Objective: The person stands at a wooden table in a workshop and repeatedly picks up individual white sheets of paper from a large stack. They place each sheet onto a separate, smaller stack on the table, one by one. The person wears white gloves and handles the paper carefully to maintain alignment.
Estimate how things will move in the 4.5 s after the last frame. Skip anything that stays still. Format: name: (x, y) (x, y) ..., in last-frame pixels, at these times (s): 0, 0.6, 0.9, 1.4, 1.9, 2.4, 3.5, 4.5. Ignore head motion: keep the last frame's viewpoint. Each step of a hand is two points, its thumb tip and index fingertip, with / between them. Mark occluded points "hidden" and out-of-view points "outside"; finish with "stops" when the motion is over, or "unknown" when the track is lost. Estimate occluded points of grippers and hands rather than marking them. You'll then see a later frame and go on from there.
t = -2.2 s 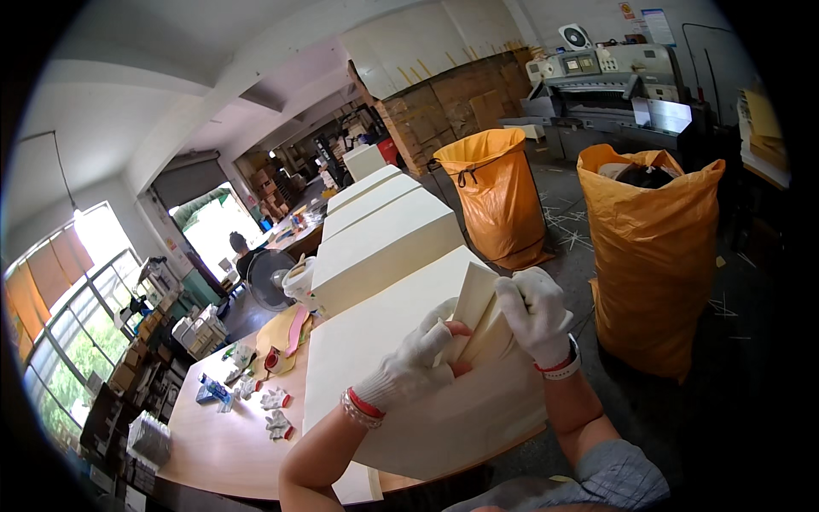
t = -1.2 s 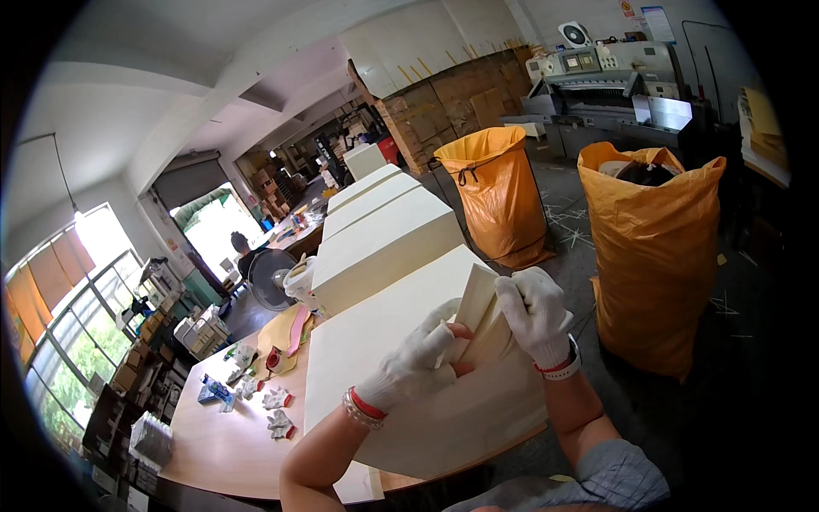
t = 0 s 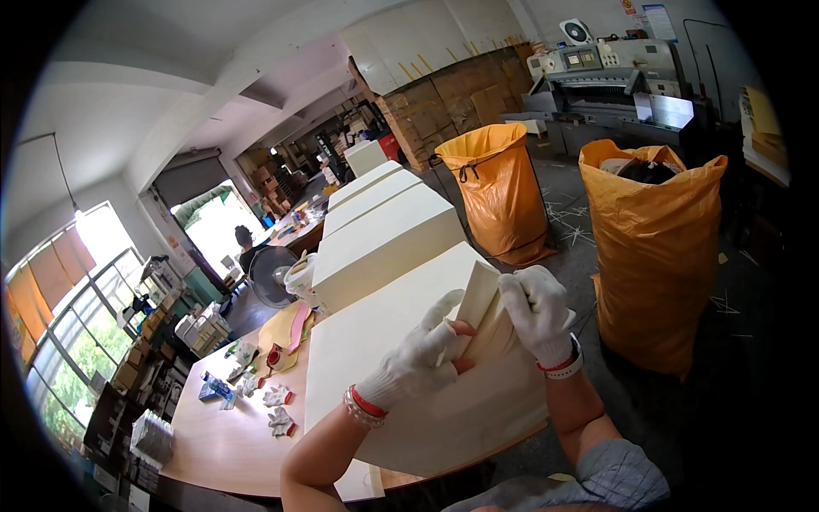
batch of white paper sheets: (404, 317) (405, 317) (405, 317) (405, 317) (406, 317) (407, 316) (398, 320) (240, 323)
left hand: (465, 365)/(470, 332) (465, 366)/(472, 335) (459, 364)/(474, 335) (460, 362)/(472, 333) (465, 365)/(468, 336) (467, 365)/(468, 339) (456, 357)/(469, 326) (182, 347)/(166, 335)
right hand: (502, 278)/(516, 301) (503, 278)/(515, 299) (504, 281)/(516, 300) (504, 281)/(517, 301) (506, 280)/(517, 300) (506, 280)/(518, 299) (491, 354)/(484, 344) (333, 446)/(323, 431)

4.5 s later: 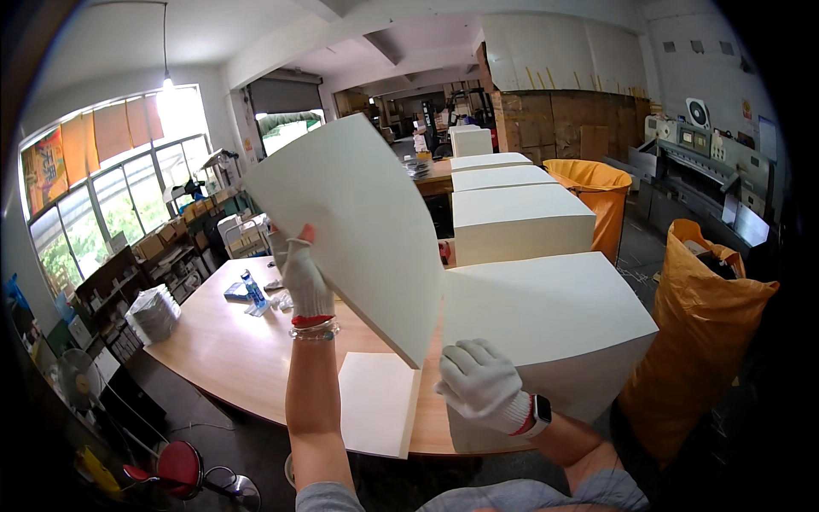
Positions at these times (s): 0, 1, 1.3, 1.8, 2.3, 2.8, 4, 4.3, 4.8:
batch of white paper sheets: (362, 230) (363, 393) (362, 396) (360, 398) (490, 417) stops
batch of white paper sheets: (544, 305) (544, 305) (544, 305) (544, 305) (544, 305) (535, 298) (525, 291) stops
left hand: (306, 224)/(283, 206) (345, 436)/(337, 424) (338, 452)/(333, 438) (337, 451)/(331, 445) (325, 414)/(319, 398) (572, 356)/(585, 335) (589, 344)/(593, 318) (593, 346)/(609, 315) (586, 342)/(610, 317)
right hand: (443, 386)/(449, 366) (413, 437)/(424, 421) (406, 465)/(415, 437) (409, 465)/(412, 440) (477, 442)/(472, 439) (645, 323)/(650, 332) (636, 292)/(641, 280) (638, 292)/(645, 278) (639, 285)/(644, 302)

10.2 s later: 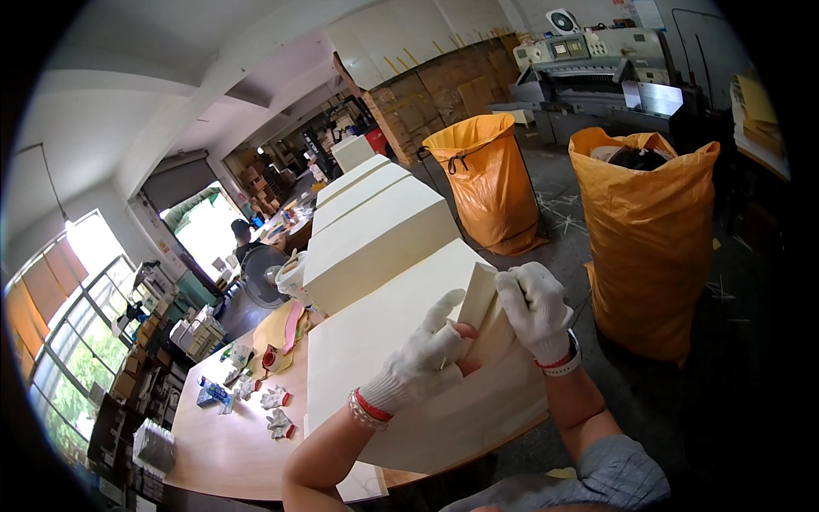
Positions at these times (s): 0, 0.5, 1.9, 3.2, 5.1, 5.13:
batch of white paper sheets: (403, 315) (403, 315) (405, 315) (166, 387) (303, 461) (303, 462)
left hand: (461, 362)/(471, 340) (463, 367)/(467, 343) (464, 367)/(468, 339) (180, 370)/(158, 360) (327, 505)/(324, 499) (327, 505)/(324, 499)
right hand: (500, 278)/(508, 292) (501, 277)/(509, 292) (503, 278)/(513, 293) (341, 451)/(329, 437) (395, 496)/(383, 476) (395, 496)/(383, 476)

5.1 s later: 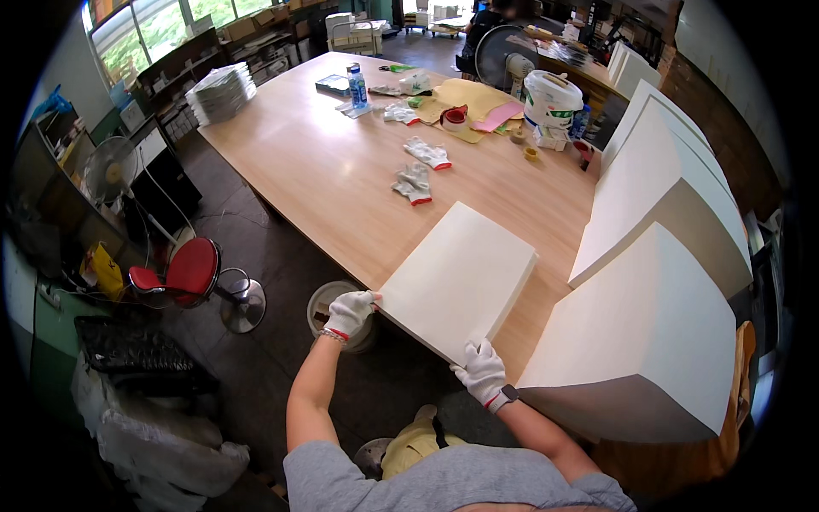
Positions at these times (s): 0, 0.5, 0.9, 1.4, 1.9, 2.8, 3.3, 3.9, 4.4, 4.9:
batch of white paper sheets: (458, 278) (614, 433) stops
batch of white paper sheets: (676, 311) (676, 311) (676, 311) (683, 300) stops
left hand: (375, 305)/(378, 297) (392, 285)/(392, 267) (676, 397)/(709, 387) (696, 395)/(702, 392) (686, 390)/(703, 389) (692, 414)/(712, 397) (691, 404)/(710, 397) stops
right hand: (452, 368)/(469, 343) (522, 426)/(519, 409) (708, 425)/(710, 421) (735, 390)/(737, 393) stops

